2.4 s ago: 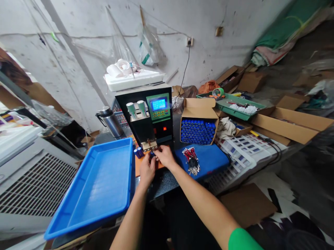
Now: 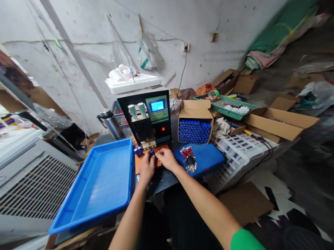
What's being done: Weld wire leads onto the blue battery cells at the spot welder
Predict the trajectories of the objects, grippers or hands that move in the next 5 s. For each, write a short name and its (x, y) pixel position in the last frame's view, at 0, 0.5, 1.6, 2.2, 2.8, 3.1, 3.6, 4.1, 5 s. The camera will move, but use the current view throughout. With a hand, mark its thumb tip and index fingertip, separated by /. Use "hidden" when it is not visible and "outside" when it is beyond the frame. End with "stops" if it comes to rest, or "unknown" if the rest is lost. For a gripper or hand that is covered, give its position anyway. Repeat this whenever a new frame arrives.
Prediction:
blue battery cell: (151, 155) (153, 155) (202, 119) hidden hidden hidden hidden hidden hidden
red and black wire lead: hidden hidden hidden hidden (191, 147) (195, 145) (187, 143) (161, 171) (142, 196)
left hand: (154, 155)/(154, 154) (156, 156)/(155, 153) (159, 156)/(157, 151) (160, 156)/(158, 153) (160, 156)/(159, 154) (160, 156)/(159, 154) (165, 160)/(164, 157) (162, 179)/(162, 174) (138, 203)/(141, 199)
right hand: (156, 153)/(156, 156) (161, 155)/(159, 153) (202, 121)/(203, 118) (204, 122)/(201, 117) (192, 147)/(192, 149) (193, 143)/(195, 147) (187, 142)/(187, 144) (161, 168)/(161, 169) (141, 194)/(142, 194)

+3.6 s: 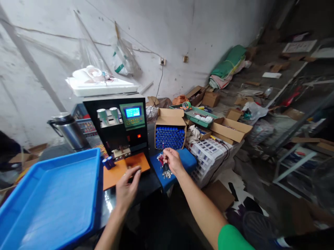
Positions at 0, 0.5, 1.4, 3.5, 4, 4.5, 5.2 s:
blue battery cell: (106, 164) (106, 164) (106, 164) (110, 194) (116, 183) (122, 173) (124, 168)
red and black wire lead: (163, 151) (135, 185) (110, 220) hidden hidden hidden (130, 160)
left hand: (141, 172)/(140, 168) (136, 193)/(136, 188) (103, 231)/(108, 225) (116, 195)/(115, 188) (135, 180)/(134, 177) (129, 174)/(130, 173) (129, 167)/(128, 163)
right hand: (163, 150)/(164, 153) (136, 181)/(136, 182) (109, 217)/(111, 218) unknown

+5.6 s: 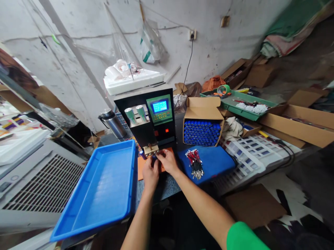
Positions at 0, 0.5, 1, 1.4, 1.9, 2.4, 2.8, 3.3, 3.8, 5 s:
red and black wire lead: (158, 153) (157, 154) (157, 153) (158, 153) (161, 155) (163, 153) (157, 165) (161, 162) (165, 157) hidden
left hand: (157, 159)/(157, 155) (157, 159)/(156, 155) (157, 159)/(155, 154) (157, 159)/(156, 154) (158, 159)/(155, 154) (160, 173)/(160, 173) (157, 169)/(158, 171) (157, 168)/(159, 159) (158, 163)/(157, 159) (158, 160)/(159, 159)
right hand: (156, 153)/(157, 154) (156, 153)/(156, 155) (156, 153)/(155, 155) (156, 153)/(156, 154) (159, 156)/(161, 159) (161, 154)/(163, 159) (158, 164)/(159, 164) (162, 160)/(163, 163) (165, 154)/(167, 158) unknown

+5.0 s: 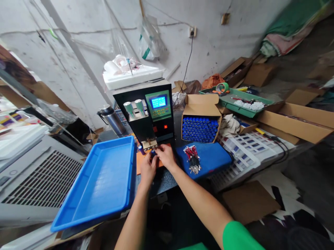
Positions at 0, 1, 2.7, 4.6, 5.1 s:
blue battery cell: (153, 154) (152, 154) (214, 119) hidden hidden
left hand: (156, 155)/(157, 154) (156, 155)/(156, 155) (186, 187)/(183, 185) unknown

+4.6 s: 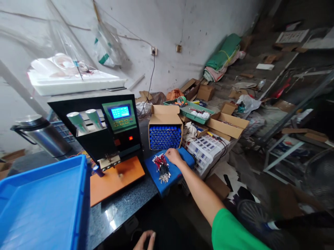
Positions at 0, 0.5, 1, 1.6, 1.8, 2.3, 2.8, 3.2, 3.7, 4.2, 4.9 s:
blue battery cell: (99, 171) (99, 171) (99, 171) (99, 171) (99, 171) (99, 171) (99, 181) (115, 182) (116, 176) stops
red and black wire lead: (164, 155) (164, 156) (175, 147) (138, 186) (137, 190) (127, 196) (143, 199) (139, 184) (121, 169) stops
right hand: (167, 153)/(165, 154) (166, 156)/(165, 157) (172, 145)/(174, 146) (141, 179)/(145, 179) (139, 183)/(143, 183) (128, 195)/(130, 195) (140, 197)/(144, 199) (138, 183)/(140, 184) (122, 168)/(122, 170) (120, 169)/(120, 171) (120, 170)/(120, 172)

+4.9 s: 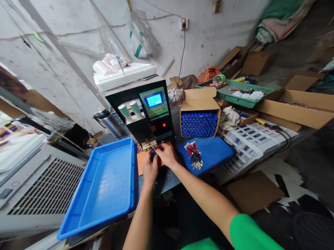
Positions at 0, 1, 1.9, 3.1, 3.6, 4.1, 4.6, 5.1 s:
red and black wire lead: (156, 149) (161, 150) (157, 159) (162, 149) (161, 150) (157, 148) stops
left hand: (157, 154)/(156, 150) (152, 159)/(152, 155) (154, 161)/(155, 159) (158, 153)/(157, 152) stops
right hand: (155, 148)/(155, 150) (158, 148)/(162, 152) (157, 156)/(159, 157) (161, 146)/(164, 149) (161, 147)/(163, 149) (158, 147)/(159, 149) (154, 148)/(156, 150) (154, 148)/(156, 150)

